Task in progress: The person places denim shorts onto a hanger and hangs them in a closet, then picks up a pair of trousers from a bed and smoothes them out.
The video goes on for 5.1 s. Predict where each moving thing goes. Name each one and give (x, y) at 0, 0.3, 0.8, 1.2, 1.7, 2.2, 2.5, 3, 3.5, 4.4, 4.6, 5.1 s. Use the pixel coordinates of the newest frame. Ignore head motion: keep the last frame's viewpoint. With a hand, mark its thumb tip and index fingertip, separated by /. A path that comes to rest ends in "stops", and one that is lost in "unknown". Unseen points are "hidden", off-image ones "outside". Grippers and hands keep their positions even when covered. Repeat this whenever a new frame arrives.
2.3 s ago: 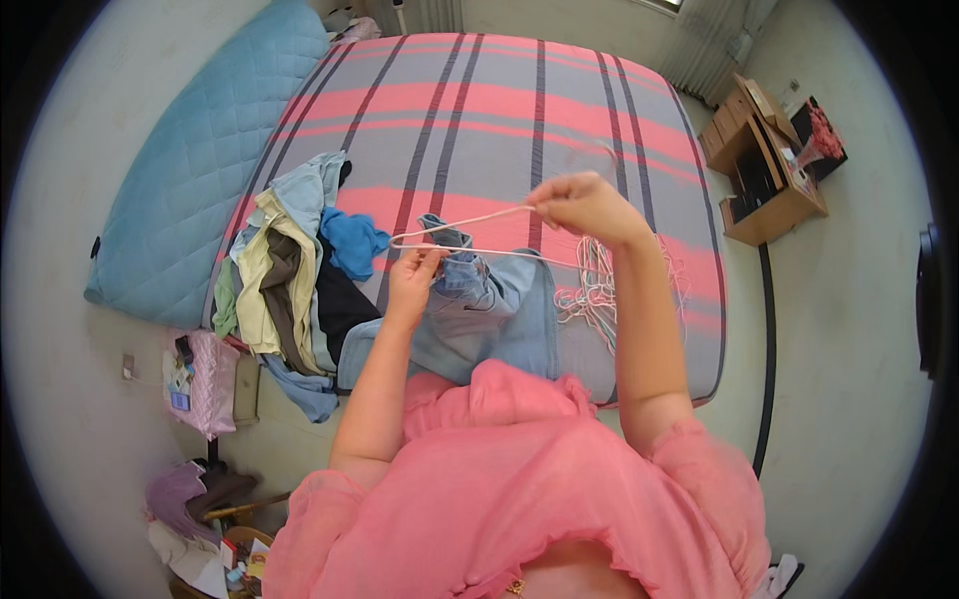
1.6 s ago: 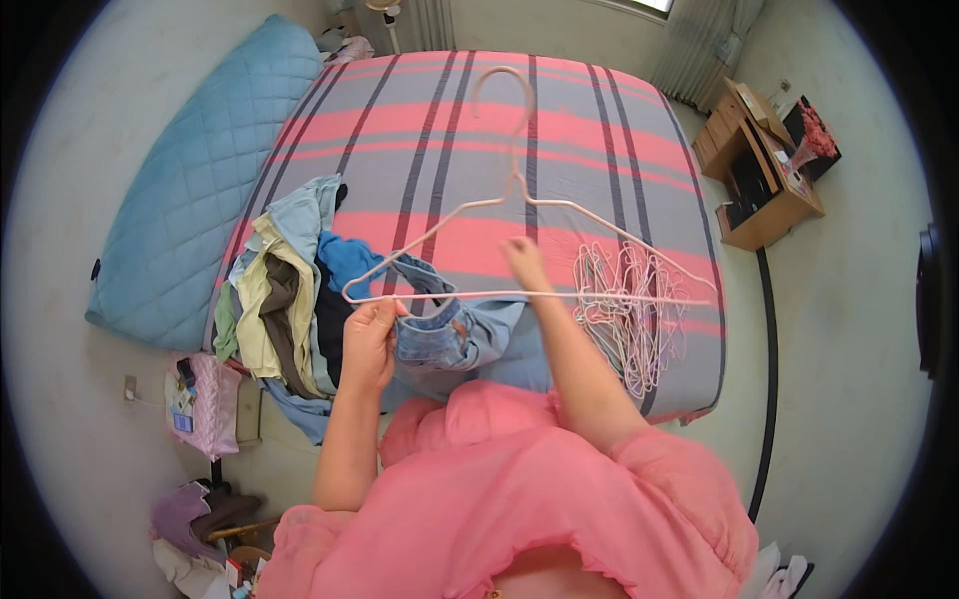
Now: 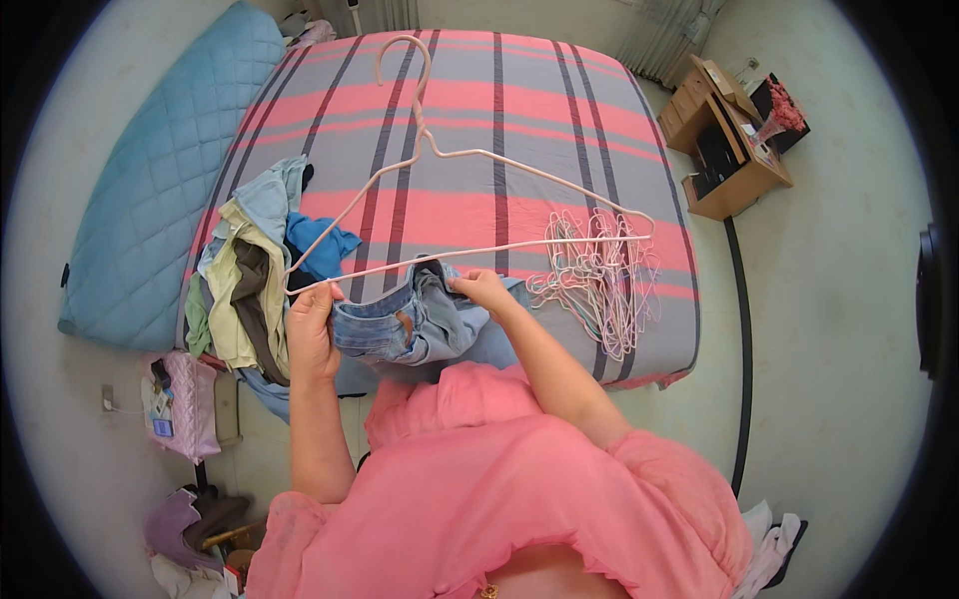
blue denim jeans: (412, 325) (405, 317) (421, 318) (427, 314) (429, 319) (430, 315) (413, 319) (348, 465) outside outside stops
pink clip hanger: (437, 187) (380, 204) (381, 204) (386, 197) (392, 201) (401, 202) (388, 220) (253, 403) outside hidden hidden hidden
left hand: (322, 282)/(335, 291) (284, 301)/(297, 305) (278, 286)/(290, 289) (283, 281)/(294, 285) (286, 287)/(297, 291) (290, 286)/(303, 288) (276, 306)/(292, 308) (245, 507)/(259, 500) unknown
right hand: (454, 279)/(456, 288) (486, 254)/(487, 259) (533, 223)/(526, 227) (538, 222)/(533, 225) (539, 222)/(534, 227) (538, 233)/(549, 214) (546, 221)/(546, 226) (376, 303)/(388, 314) outside unknown

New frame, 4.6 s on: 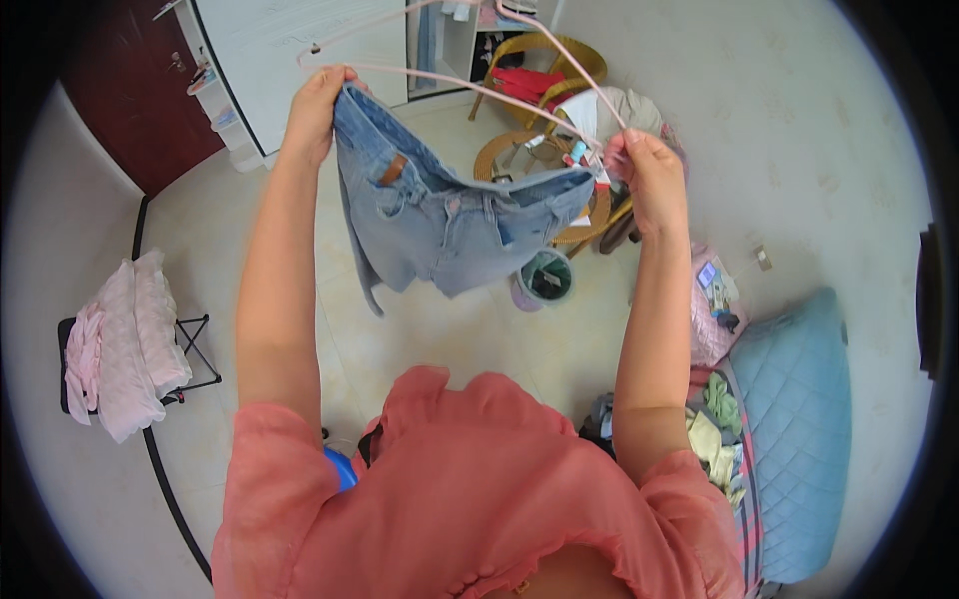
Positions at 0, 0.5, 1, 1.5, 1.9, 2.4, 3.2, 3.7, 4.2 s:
blue denim jeans: (447, 222) (439, 213) (401, 102) (441, 46) outside outside outside outside outside
pink clip hanger: (477, 33) (441, 57) (445, 12) outside outside outside outside stops
left hand: (339, 65)/(353, 75) (339, 74)/(346, 84) (362, 20)/(369, 27) (410, 5)/(413, 6) outside outside outside outside outside
right hand: (631, 131)/(615, 139) (558, 90)/(544, 102) (513, 21)/(498, 31) outside outside outside outside outside outside

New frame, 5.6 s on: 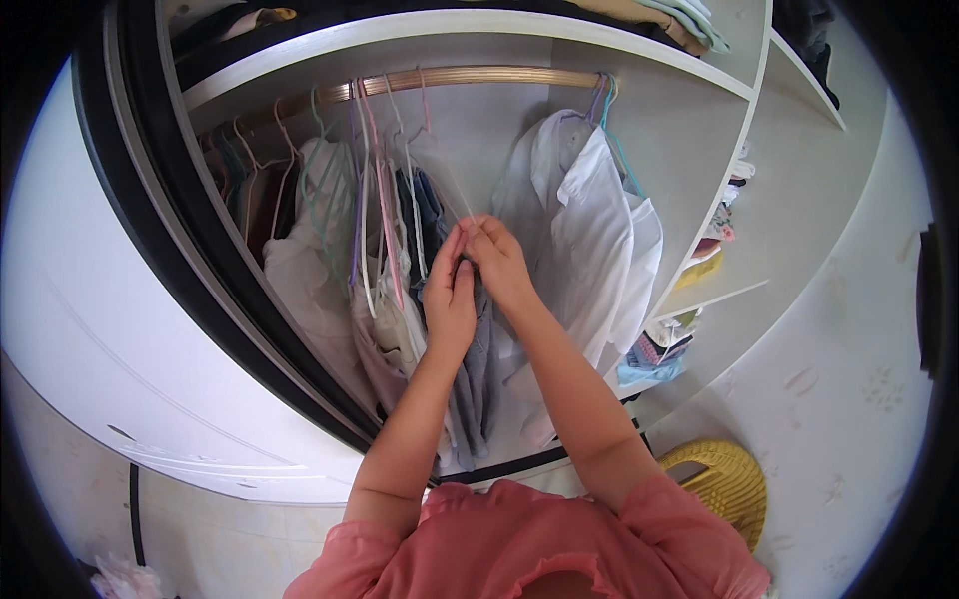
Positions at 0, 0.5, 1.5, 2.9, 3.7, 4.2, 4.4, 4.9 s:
pink clip hanger: (442, 177) (443, 182) (430, 210) hidden hidden hidden hidden hidden
left hand: (466, 267)/(455, 228) (464, 267)/(451, 234) (452, 411)/(451, 388) unknown
right hand: (471, 228)/(460, 226) (467, 277)/(463, 242) (612, 531)/(614, 519) unknown

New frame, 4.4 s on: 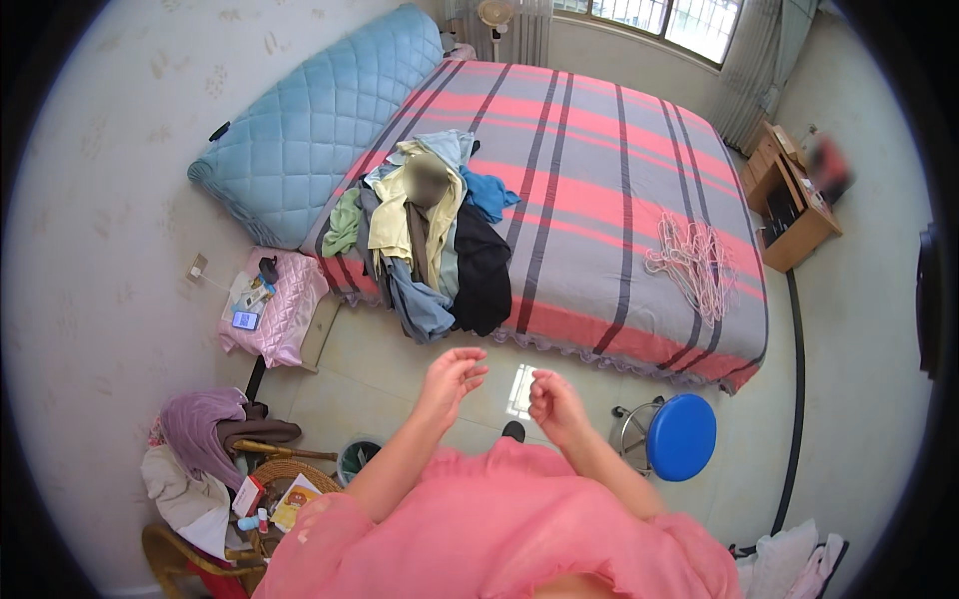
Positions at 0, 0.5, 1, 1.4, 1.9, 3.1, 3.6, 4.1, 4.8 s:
khaki trousers: (442, 210) (442, 210) (442, 210) (442, 210) (442, 210) (408, 209) (420, 177) (503, 194) (619, 185)
left hand: (473, 362)/(477, 356) (485, 278)/(490, 272) (491, 208)/(495, 207) (461, 212)/(465, 210) (460, 211)/(463, 210) (388, 205)/(389, 201) (414, 168)/(422, 168) (516, 181)/(521, 176) (615, 190)/(615, 191)
right hand: (542, 382)/(538, 375) (554, 306)/(553, 305) (535, 221)/(534, 219) (513, 206)/(512, 205) (525, 208)/(525, 208) (530, 218)/(531, 219) (528, 217)/(529, 217) (559, 189)/(540, 197) (656, 181)/(636, 177)

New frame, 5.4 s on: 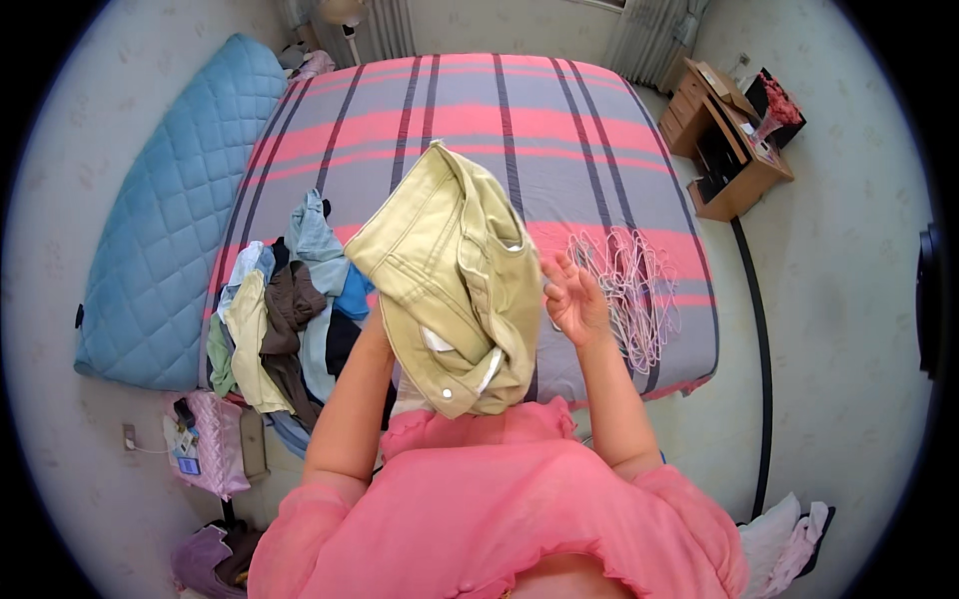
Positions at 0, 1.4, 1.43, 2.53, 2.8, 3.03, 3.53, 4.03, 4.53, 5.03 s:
khaki trousers: (450, 285) (470, 244) (468, 246) (436, 403) (434, 479) (475, 467) (451, 490) (444, 216) (448, 262) (448, 262)
left hand: (441, 261)/(451, 250) (300, 196)/(299, 180) (296, 195)/(294, 179) (135, 593)/(145, 585) unknown
right hand: (574, 270)/(556, 253) (630, 182)/(635, 168) (632, 180)/(639, 169) (839, 557)/(823, 530) unknown

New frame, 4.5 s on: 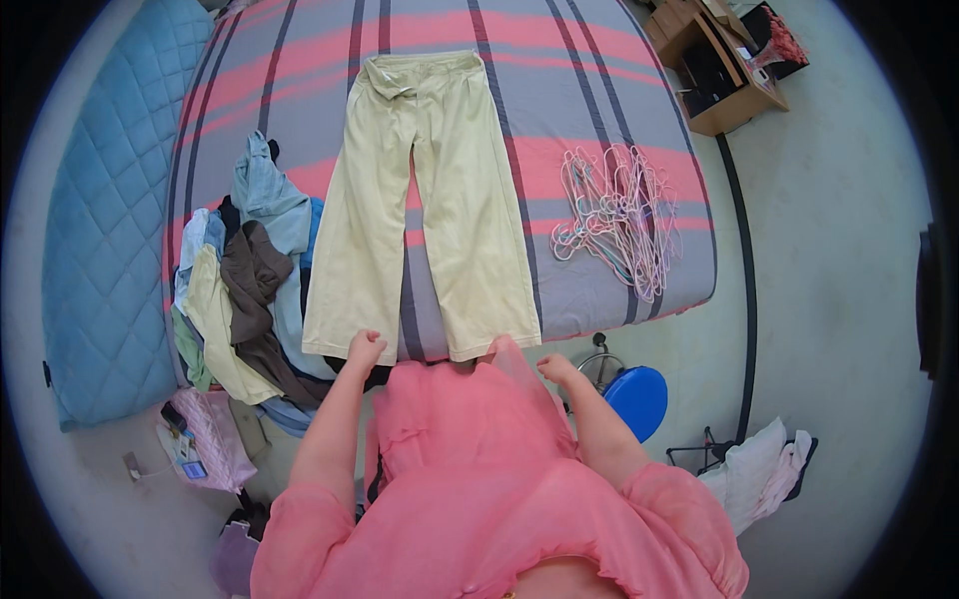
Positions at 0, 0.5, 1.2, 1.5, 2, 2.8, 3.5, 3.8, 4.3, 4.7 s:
khaki trousers: (423, 187) (423, 187) (432, 212) (433, 218) (431, 222) (434, 228) (425, 222) stops
left hand: (386, 343)/(378, 334) (437, 348)/(431, 346) (462, 334)/(455, 336) (456, 339)/(451, 340) (456, 348)/(451, 344) (482, 315)/(481, 323) (503, 287)/(496, 283) (460, 291)/(491, 286) (462, 295)/(488, 293) (462, 342)/(456, 342)
right hand: (536, 366)/(535, 365) (538, 318)/(539, 320) (543, 327)/(537, 329) (544, 325)/(538, 324) (535, 321)/(523, 328) (524, 326)/(505, 327) (520, 324)/(510, 318) (524, 312)/(513, 309) (533, 315)/(519, 313) (553, 342)/(551, 342)

